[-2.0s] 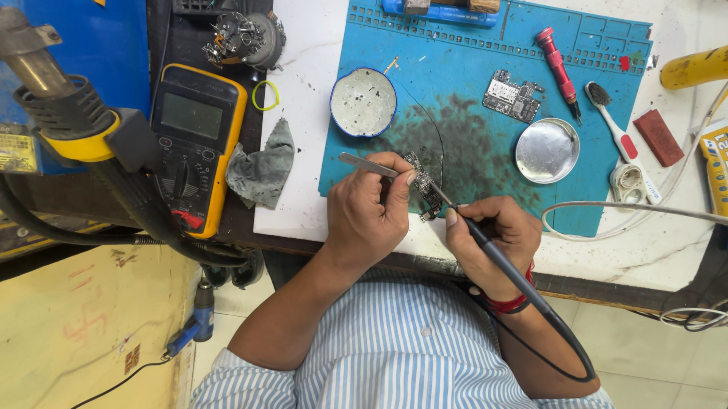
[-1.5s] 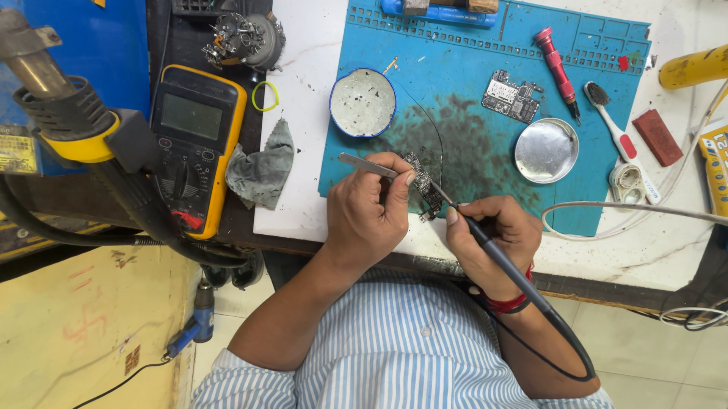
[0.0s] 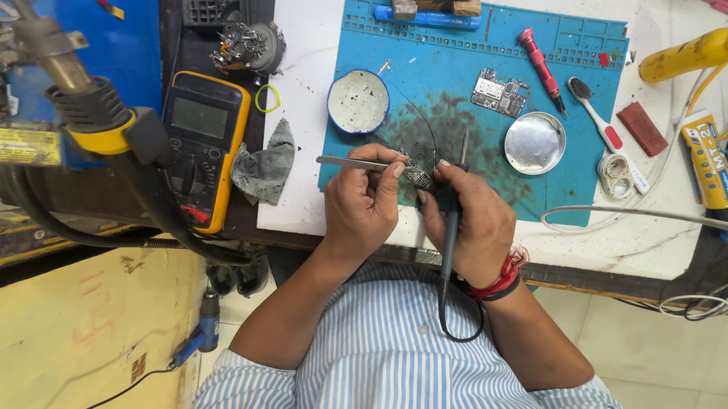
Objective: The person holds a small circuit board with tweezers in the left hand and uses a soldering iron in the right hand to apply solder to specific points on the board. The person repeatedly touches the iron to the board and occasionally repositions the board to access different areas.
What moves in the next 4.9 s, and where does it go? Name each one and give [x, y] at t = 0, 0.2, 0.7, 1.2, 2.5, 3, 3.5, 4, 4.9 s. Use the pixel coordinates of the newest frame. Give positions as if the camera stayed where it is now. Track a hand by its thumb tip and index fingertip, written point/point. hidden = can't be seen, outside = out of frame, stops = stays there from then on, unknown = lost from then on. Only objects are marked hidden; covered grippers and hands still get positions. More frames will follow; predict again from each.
grey soldering iron: [454, 216] [456, 215] [452, 216] [456, 219] [490, 245] [490, 244] [489, 242] stops
metal tweezers: [358, 164] [358, 167] [359, 168] [357, 168] [368, 170] stops
left hand: [400, 164]/[393, 156] [399, 168]/[393, 160] [400, 168]/[393, 162] [401, 170]/[392, 160] [404, 174]/[394, 173] stops
right hand: [422, 195]/[443, 162] [421, 205]/[443, 168] [417, 215]/[438, 171] [427, 208]/[444, 173] [445, 213]/[456, 210] stops

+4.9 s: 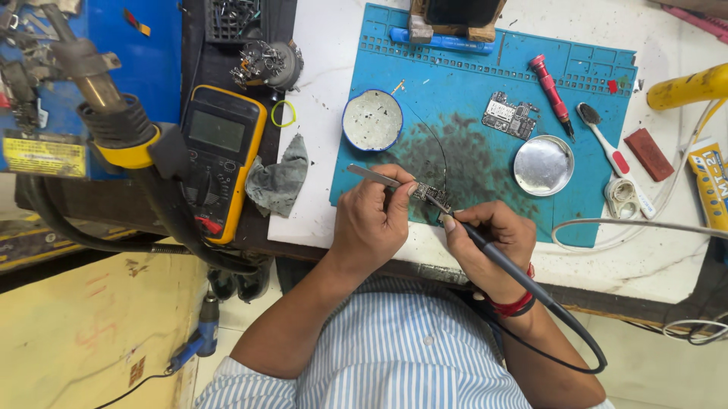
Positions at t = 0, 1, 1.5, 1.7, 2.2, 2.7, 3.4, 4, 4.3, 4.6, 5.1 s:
grey soldering iron: [491, 252] [491, 250] [491, 250] [493, 251] [507, 237] stops
right hand: [451, 221]/[460, 218] [450, 218]/[460, 215] [450, 219]/[461, 217] [452, 219]/[463, 215] [467, 210]/[471, 202] [460, 212]/[465, 207] stops

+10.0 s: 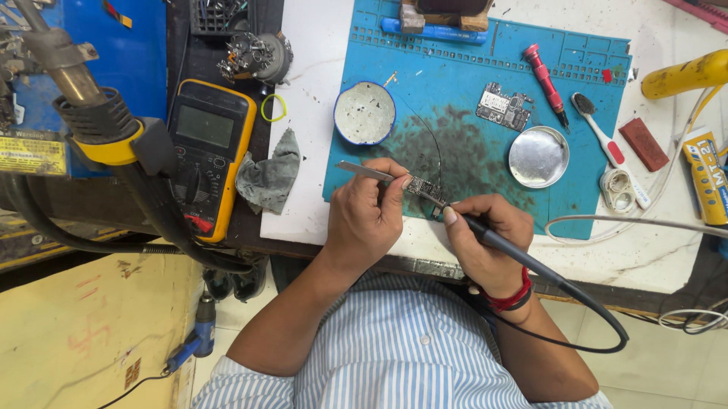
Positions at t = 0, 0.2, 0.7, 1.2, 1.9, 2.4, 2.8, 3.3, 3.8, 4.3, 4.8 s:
grey soldering iron: [491, 237] [491, 237] [491, 238] [491, 237] [489, 238] [489, 237] [490, 238] [488, 237] [462, 228] [456, 218] [493, 237]
right hand: [450, 211]/[458, 207] [449, 212]/[457, 208] [450, 210]/[457, 207] [450, 211]/[458, 207] [449, 212]/[457, 208] [449, 211]/[457, 207] [451, 211]/[459, 207] [457, 201]/[458, 186] [438, 213]/[449, 188] [441, 194]/[446, 170] [459, 207]/[467, 198]

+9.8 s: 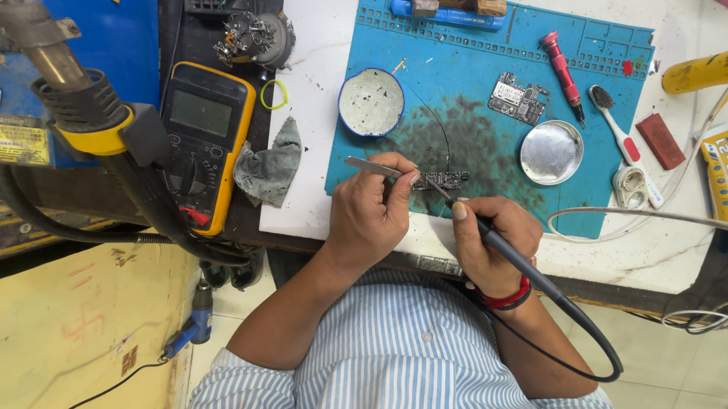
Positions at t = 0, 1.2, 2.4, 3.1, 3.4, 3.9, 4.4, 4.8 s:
grey soldering iron: [494, 239] [493, 240] [491, 239] [490, 240] [490, 241] [500, 244] [462, 219] [506, 232]
right hand: [458, 203]/[465, 206] [457, 203]/[464, 207] [456, 202]/[463, 206] [456, 202]/[464, 206] [456, 204]/[464, 208] [465, 205]/[470, 204] [437, 198]/[452, 167] [472, 198]/[481, 186]

